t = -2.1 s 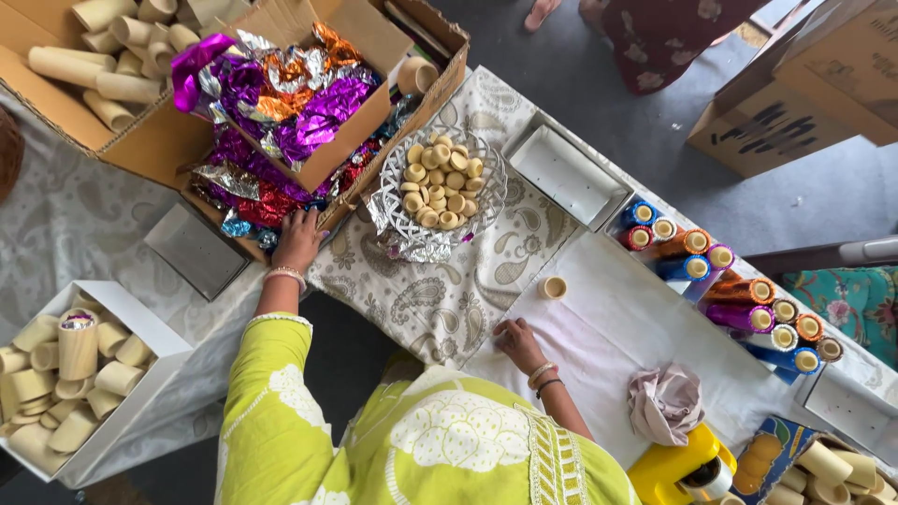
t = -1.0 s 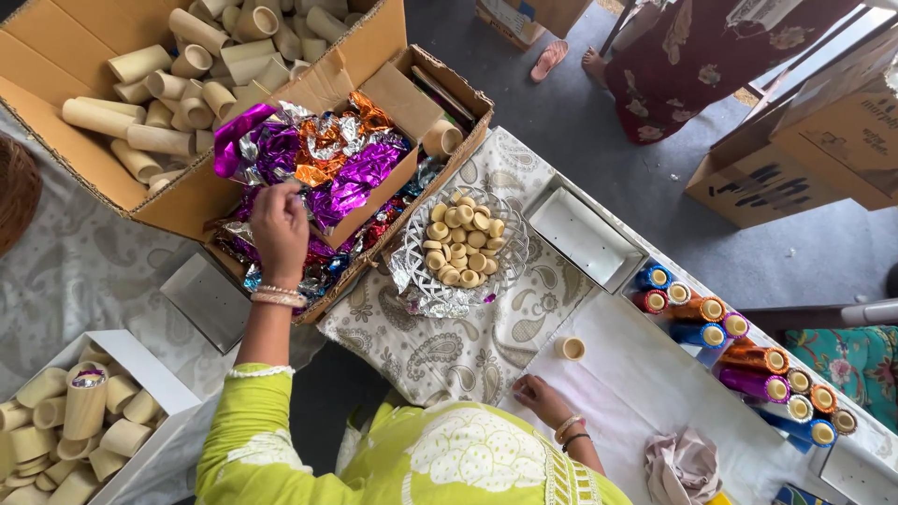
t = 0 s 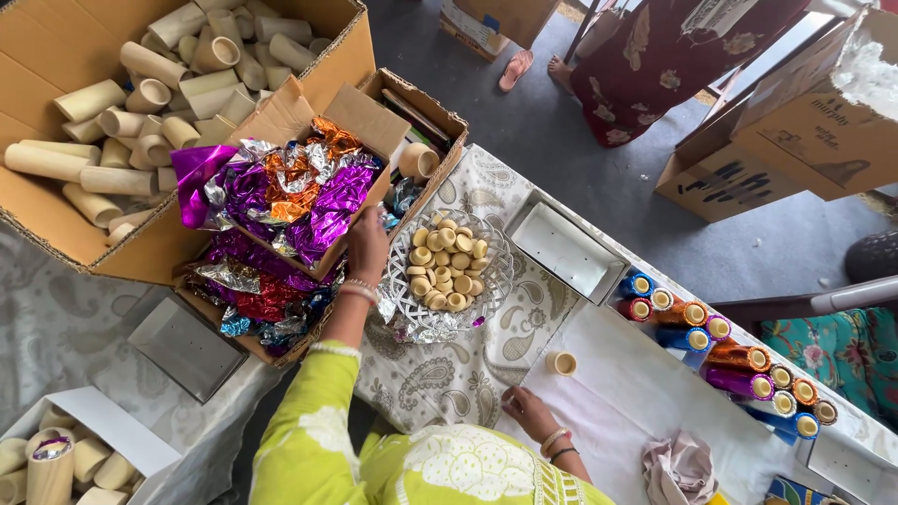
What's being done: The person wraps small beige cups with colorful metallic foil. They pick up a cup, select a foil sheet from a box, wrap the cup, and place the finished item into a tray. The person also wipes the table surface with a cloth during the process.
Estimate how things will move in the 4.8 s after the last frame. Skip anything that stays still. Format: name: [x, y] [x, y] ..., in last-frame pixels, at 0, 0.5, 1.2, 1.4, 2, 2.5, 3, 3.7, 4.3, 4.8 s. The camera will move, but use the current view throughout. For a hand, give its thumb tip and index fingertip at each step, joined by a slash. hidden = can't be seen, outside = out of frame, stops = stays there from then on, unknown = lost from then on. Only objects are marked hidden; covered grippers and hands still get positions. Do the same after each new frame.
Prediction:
blue foil sheet: [397, 208] [366, 260] [382, 229] [376, 223] [377, 203] [378, 183] [411, 210] [356, 272] [295, 288] [312, 285]
small cardboard box of foil sheets: [297, 182] [297, 182] [297, 182] [285, 164] [278, 155] [282, 159] [291, 155] [293, 167] stops
left hand: [379, 219]/[379, 216] [369, 279]/[372, 272] [377, 278]/[380, 269] [345, 248]/[351, 228] [326, 242]/[331, 220] [344, 245]/[340, 220] [334, 248]/[334, 225] [356, 301]/[358, 283] [291, 318]/[296, 303] [314, 299]/[330, 287]
right hand: [503, 407]/[506, 400] [449, 308]/[445, 304] [409, 248]/[409, 246] [414, 236]/[409, 227] [355, 225]/[345, 212] [398, 208]/[404, 203] [437, 211]/[440, 210] [370, 300]/[364, 281] [362, 294]/[363, 283] [381, 279]/[386, 270]

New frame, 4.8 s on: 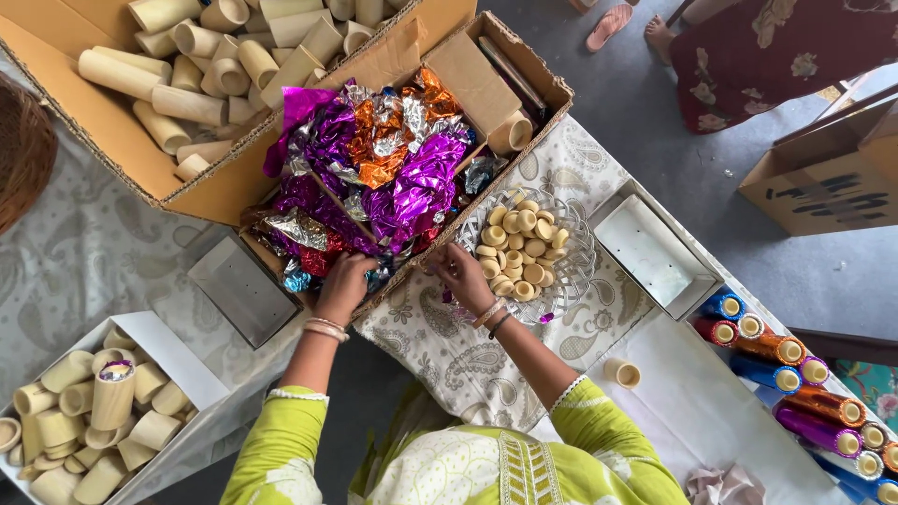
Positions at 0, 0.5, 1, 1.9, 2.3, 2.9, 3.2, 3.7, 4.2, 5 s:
red foil sheet: [319, 258] [319, 258] [319, 258] [319, 258] [335, 264] [367, 254] [385, 256] [410, 292] [542, 316] [592, 373]
small cardboard box of foil sheets: [382, 149] [382, 149] [382, 149] [382, 149] [382, 149] [382, 149] [391, 134] [408, 131] [384, 131] [378, 131]
left hand: [359, 275]/[377, 265] [369, 278]/[369, 267] [386, 274]/[377, 286] [302, 269]/[290, 260] [328, 265]/[321, 266] [373, 284]/[343, 270] [401, 259]/[349, 221] [386, 253]/[363, 226] [358, 271]/[337, 257] [375, 207]/[360, 194]
right hand: [435, 268]/[441, 260] [450, 248]/[450, 238] [480, 196]/[478, 184] [430, 261]/[421, 249] [368, 298]/[363, 282] [401, 244]/[389, 238] [419, 237]/[408, 233] [434, 275]/[427, 279] [557, 323]/[557, 302] [600, 372]/[605, 354]

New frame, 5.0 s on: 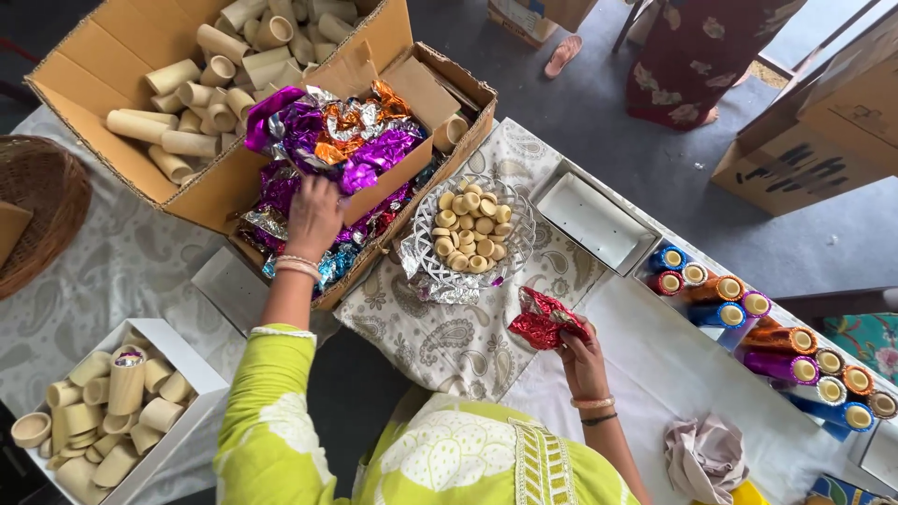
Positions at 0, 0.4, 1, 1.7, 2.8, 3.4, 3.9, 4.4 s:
red foil sheet: [544, 321] [544, 326] [546, 329] [543, 323] [595, 340] [623, 338] [632, 354] [593, 382]
left hand: [346, 199]/[333, 189] [343, 219]/[330, 223] [354, 268]/[345, 255] [358, 250]/[349, 233] [569, 315]/[570, 311] [575, 322]/[579, 310] [600, 343]/[606, 336] [588, 344]/[598, 342]
right hand: [568, 333]/[571, 316] [568, 336]/[570, 317] [569, 339]/[569, 322] [565, 337]/[567, 319] [615, 361]/[619, 361] [635, 364]/[651, 357] [632, 369]/[665, 356] [614, 358]/[613, 347]

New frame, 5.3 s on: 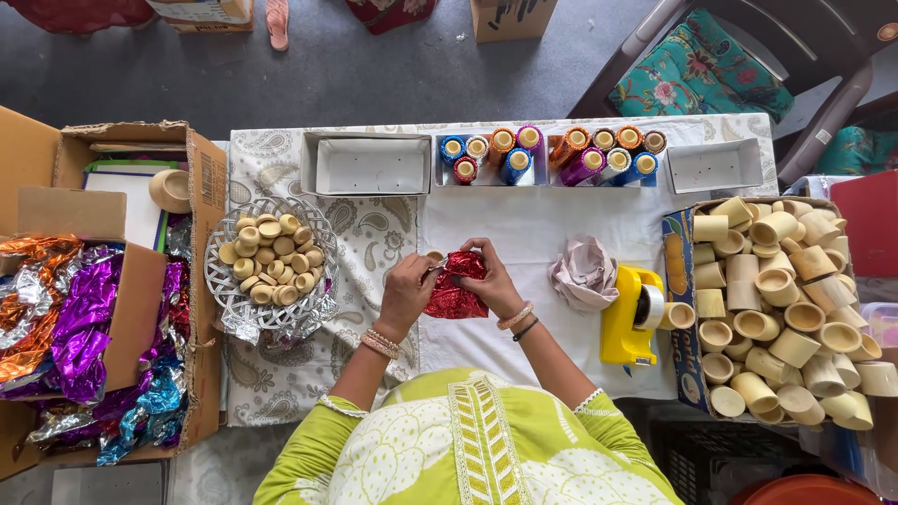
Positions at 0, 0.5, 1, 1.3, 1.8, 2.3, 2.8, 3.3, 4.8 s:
red foil sheet: [456, 288] [458, 289] [454, 279] [469, 274] [456, 273] [448, 275] [444, 287] [434, 304] [434, 288]
left hand: [436, 273]/[434, 266] [436, 272]/[433, 269] [442, 283]/[439, 278] [445, 295]/[448, 294] [406, 255]/[401, 253] [385, 262]/[392, 258] [389, 287]/[397, 282] [388, 325]/[388, 314] [401, 270]/[389, 265]
right hand: [457, 280]/[464, 248] [458, 284]/[461, 256] [456, 281]/[465, 257] [472, 268]/[482, 247] [497, 254]/[506, 245] [512, 258]/[509, 252] [482, 277]/[494, 254] [513, 264]/[509, 263] [475, 272]/[469, 263]

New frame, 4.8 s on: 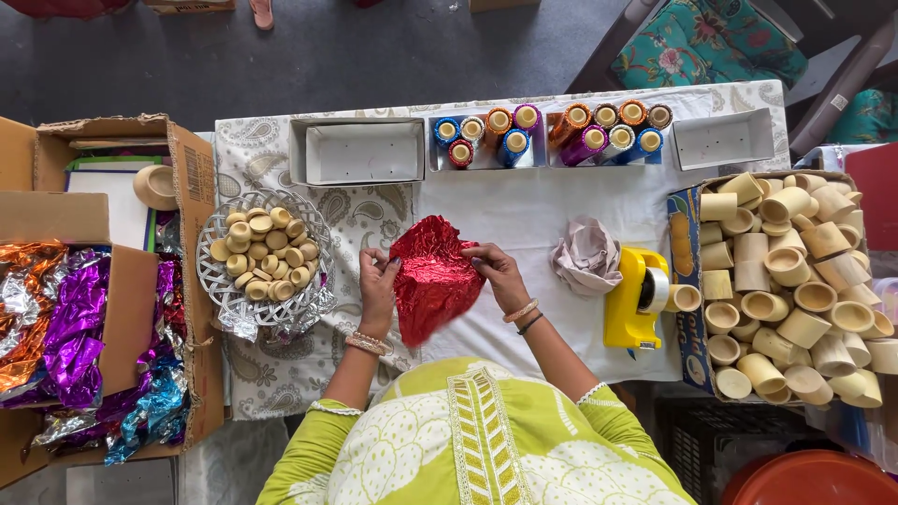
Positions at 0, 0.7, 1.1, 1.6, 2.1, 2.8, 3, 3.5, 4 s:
red foil sheet: [432, 278] [438, 260] [453, 265] [472, 261] [484, 260] [490, 256] [494, 257] [482, 260] [488, 263]
left hand: [398, 260]/[385, 255] [411, 273]/[409, 252] [414, 255]/[415, 252] [448, 262]/[451, 249] [475, 277]/[472, 239] [474, 279]/[471, 236] [474, 278]/[471, 236] [474, 283]/[469, 240] [471, 284]/[475, 250]
right hand: [474, 259]/[467, 251] [474, 266]/[467, 250] [483, 245]/[480, 251] [495, 227]/[498, 230] [502, 220]/[511, 222] [519, 265]/[524, 258] [538, 260]/[537, 250] [482, 253]/[492, 217] [502, 226]/[501, 218]

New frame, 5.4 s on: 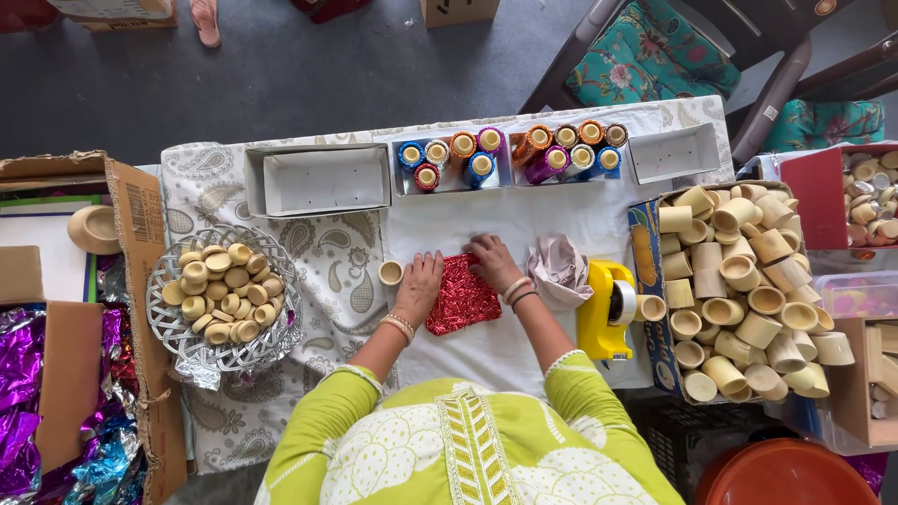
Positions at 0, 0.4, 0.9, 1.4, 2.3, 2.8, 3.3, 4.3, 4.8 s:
small beige cup: [391, 272] [391, 272] [391, 272] [391, 272] [391, 272] [423, 274] [454, 275] stops
red foil sheet: [460, 295] [473, 278] [440, 267] [458, 278] stops
left hand: [432, 275]/[438, 252] [434, 264]/[440, 252] [443, 257]/[440, 227] [454, 267]/[452, 230] [446, 303]/[449, 270] [398, 286]/[397, 255] [454, 288]/[443, 265] stops
right hand: [471, 263]/[466, 245] [487, 255]/[490, 246] [447, 303]/[450, 279] [493, 254]/[469, 249] [472, 261]/[469, 253] [451, 287]/[446, 262] [451, 288]/[454, 250] [467, 325]/[467, 303] [478, 322]/[467, 306]

